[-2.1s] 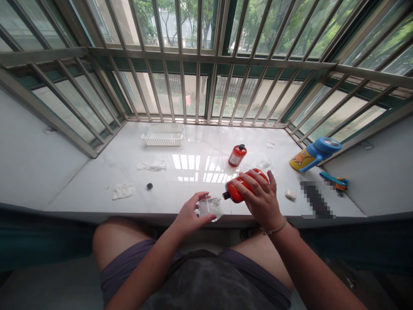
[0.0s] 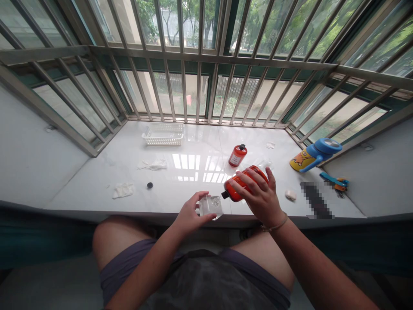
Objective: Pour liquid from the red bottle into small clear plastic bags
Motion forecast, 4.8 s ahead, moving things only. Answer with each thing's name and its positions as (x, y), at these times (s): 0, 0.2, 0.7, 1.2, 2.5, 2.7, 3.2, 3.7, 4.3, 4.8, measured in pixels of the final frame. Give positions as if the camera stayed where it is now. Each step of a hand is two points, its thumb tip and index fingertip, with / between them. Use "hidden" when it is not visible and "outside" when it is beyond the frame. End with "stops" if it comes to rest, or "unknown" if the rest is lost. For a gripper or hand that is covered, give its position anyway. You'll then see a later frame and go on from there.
red bottle: (245, 184) (245, 184) (244, 183) (242, 183) (238, 183) (238, 182) (236, 186) (235, 191) (231, 191) (228, 190)
small clear plastic container: (210, 207) (210, 207) (211, 206) (210, 206) (210, 206) (210, 206) (211, 206) (210, 205) (201, 195) (199, 192)
left hand: (215, 216)/(209, 194) (215, 216)/(209, 195) (215, 216)/(209, 194) (215, 216)/(209, 194) (215, 215)/(208, 194) (215, 215)/(209, 194) (217, 215)/(210, 194) (214, 213)/(207, 193) (203, 202)/(198, 184) (196, 199)/(192, 179)
right hand: (243, 187)/(230, 182) (242, 187)/(230, 183) (241, 186)/(229, 183) (241, 185)/(226, 184) (236, 185)/(221, 186) (237, 185)/(221, 187) (236, 189)/(221, 186) (234, 194)/(236, 179) (222, 196)/(232, 183) (220, 197)/(231, 181)

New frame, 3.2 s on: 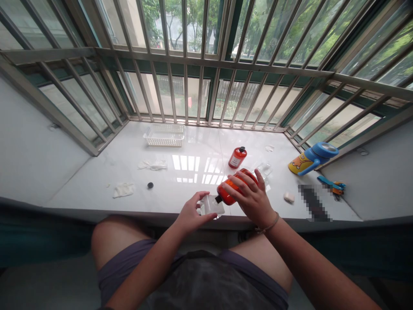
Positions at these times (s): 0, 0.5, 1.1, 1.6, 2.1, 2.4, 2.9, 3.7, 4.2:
red bottle: (236, 187) (235, 192) (231, 192) (228, 191) stops
small clear plastic container: (212, 206) (210, 204) (200, 196) (198, 192) stops
small black bottle cap: (150, 185) (150, 185) (150, 185) (150, 185) (156, 184) (158, 184) (184, 184) (232, 183) (229, 183)
left hand: (216, 216)/(210, 195) (213, 213)/(207, 194) (202, 203)/(198, 185) (196, 199)/(192, 180) (152, 187)/(155, 181) (161, 186)/(161, 182) (225, 212)/(229, 214) (234, 195)/(229, 171) (236, 196)/(228, 171)
right hand: (236, 190)/(221, 187) (233, 195)/(235, 180) (221, 197)/(231, 184) (220, 198)/(231, 182) (249, 213)/(258, 197) (244, 212)/(246, 199) (225, 221)/(221, 213) (232, 187)/(228, 181) (239, 190)/(240, 182)

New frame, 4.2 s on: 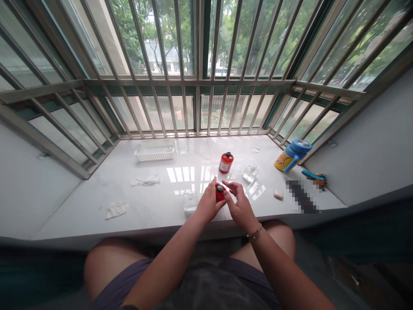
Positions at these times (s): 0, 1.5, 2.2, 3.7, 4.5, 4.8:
red bottle: (219, 195) (220, 194) (218, 195) (242, 192) stops
small black bottle cap: (219, 189) (220, 188) (220, 189) (246, 185) stops
small white lid: (154, 179) (154, 179) (154, 179) (153, 177) (183, 186) (189, 191)
left hand: (227, 200)/(217, 177) (226, 201)/(219, 182) (226, 202)/(210, 180) (155, 178)/(153, 177) (185, 191)/(184, 187) (190, 195)/(188, 192)
right hand: (226, 193)/(228, 186) (227, 202)/(225, 196) (224, 197)/(225, 186) (235, 189)/(244, 182) stops

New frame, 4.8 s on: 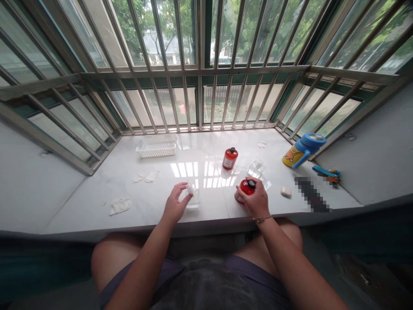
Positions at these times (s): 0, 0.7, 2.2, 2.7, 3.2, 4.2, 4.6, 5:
left hand: (192, 193)/(189, 190) (197, 199)/(191, 190) (195, 195)/(192, 191) (196, 195)/(193, 191) (196, 198)/(193, 188) (199, 200)/(193, 190) stops

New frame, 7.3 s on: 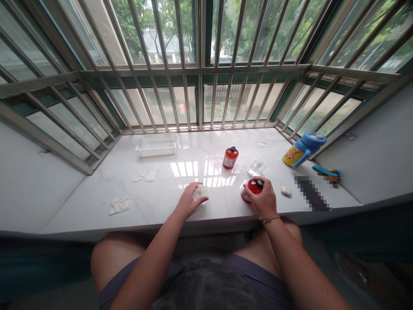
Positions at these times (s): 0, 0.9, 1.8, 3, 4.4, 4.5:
red bottle: (253, 189) (266, 184) stops
small clear plastic container: (199, 194) (242, 177) stops
small black bottle cap: (259, 183) (273, 178) stops
small white lid: (199, 190) (242, 172) stops
crumpled white tissue: (119, 206) (119, 206) (191, 194) (202, 181) (167, 177) (163, 175)
left hand: (206, 198)/(203, 187) (226, 192)/(224, 184) (201, 206)/(197, 196) (211, 190)/(207, 182) (176, 181)/(174, 174) (170, 176)/(168, 172)
right hand: (246, 185)/(257, 178) (260, 179)/(273, 174) stops

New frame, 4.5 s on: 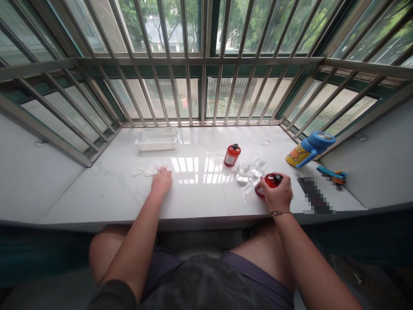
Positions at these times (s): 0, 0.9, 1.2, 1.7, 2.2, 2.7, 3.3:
red bottle: (268, 183) (269, 184) (268, 185) (268, 185) (267, 185) (268, 184) (261, 189)
crumpled white tissue: (163, 170) (158, 183) (221, 204) (143, 195) (187, 202) (115, 203) (115, 203)
left hand: (170, 171)/(168, 167) (168, 191)/(164, 184) (230, 220)/(229, 206) (157, 204)/(150, 196) (191, 217)/(193, 204) (141, 201)/(132, 198) (186, 217)/(181, 217)
right hand: (262, 179)/(276, 174) (262, 179)/(276, 174) (261, 179)/(276, 175) (261, 179)/(276, 175) (261, 180)/(275, 175) (261, 179)/(274, 174) (247, 157)/(251, 148)

